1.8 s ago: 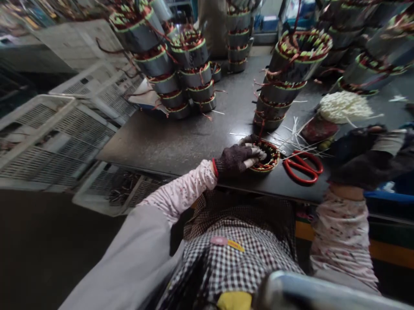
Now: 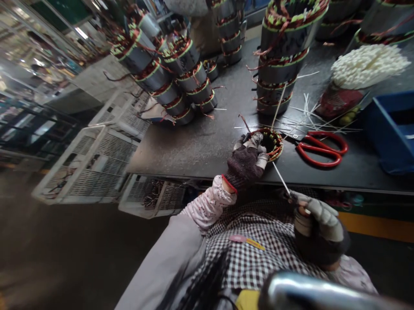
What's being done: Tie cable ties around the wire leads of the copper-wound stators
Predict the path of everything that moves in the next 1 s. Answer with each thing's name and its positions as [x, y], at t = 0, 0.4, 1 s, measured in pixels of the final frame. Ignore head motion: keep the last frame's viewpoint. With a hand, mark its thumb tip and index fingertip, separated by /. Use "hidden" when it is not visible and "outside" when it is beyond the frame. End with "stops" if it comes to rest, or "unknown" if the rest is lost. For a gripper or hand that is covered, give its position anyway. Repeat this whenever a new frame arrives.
white cable tie: hidden [277, 175] [273, 163]

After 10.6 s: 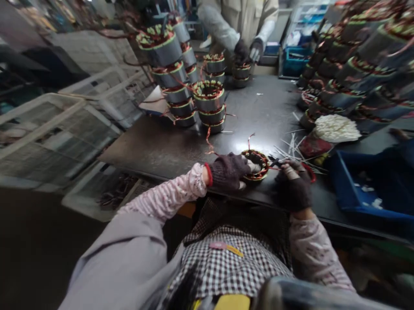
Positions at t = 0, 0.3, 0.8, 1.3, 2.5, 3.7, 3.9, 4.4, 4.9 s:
left hand: [247, 181]/[260, 170] [248, 181]/[250, 172] [249, 183]/[251, 168] [258, 180]/[261, 172] [262, 180]/[265, 175] [245, 184]/[252, 179] [245, 177]/[253, 185] [256, 187]/[256, 185] [257, 175]/[260, 169]
right hand: [282, 165]/[282, 166] [330, 156]/[334, 157] unknown

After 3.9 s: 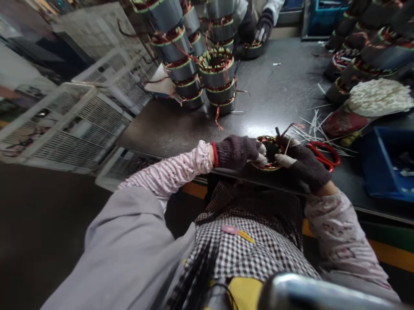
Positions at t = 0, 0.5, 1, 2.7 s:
white cable tie: hidden hidden [285, 177] [285, 169]
left hand: [255, 160]/[264, 169] [267, 171]/[268, 169] [269, 158]/[272, 153] [276, 167]/[276, 165]
right hand: [271, 157]/[270, 143] [361, 114]/[369, 112] [297, 202]/[294, 204] [286, 162]/[286, 166]

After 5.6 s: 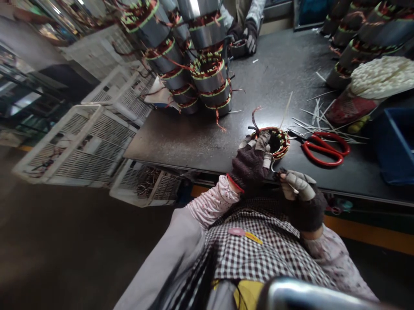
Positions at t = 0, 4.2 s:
white cable tie: [274, 168] [295, 148]
right hand: [282, 186]/[281, 176] [281, 174]/[267, 171]

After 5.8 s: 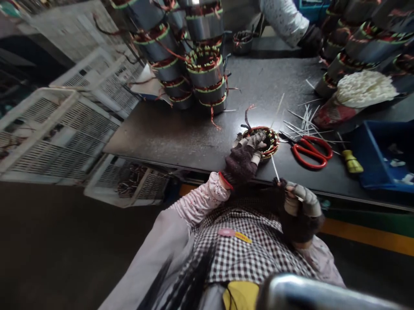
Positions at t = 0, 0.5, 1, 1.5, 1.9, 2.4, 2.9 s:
copper-wound stator: [262, 143] [262, 143] [262, 143] [263, 143] [262, 143] [262, 142] [259, 135]
white cable tie: hidden [268, 170] [271, 171] [266, 165] [268, 178] [267, 157] hidden

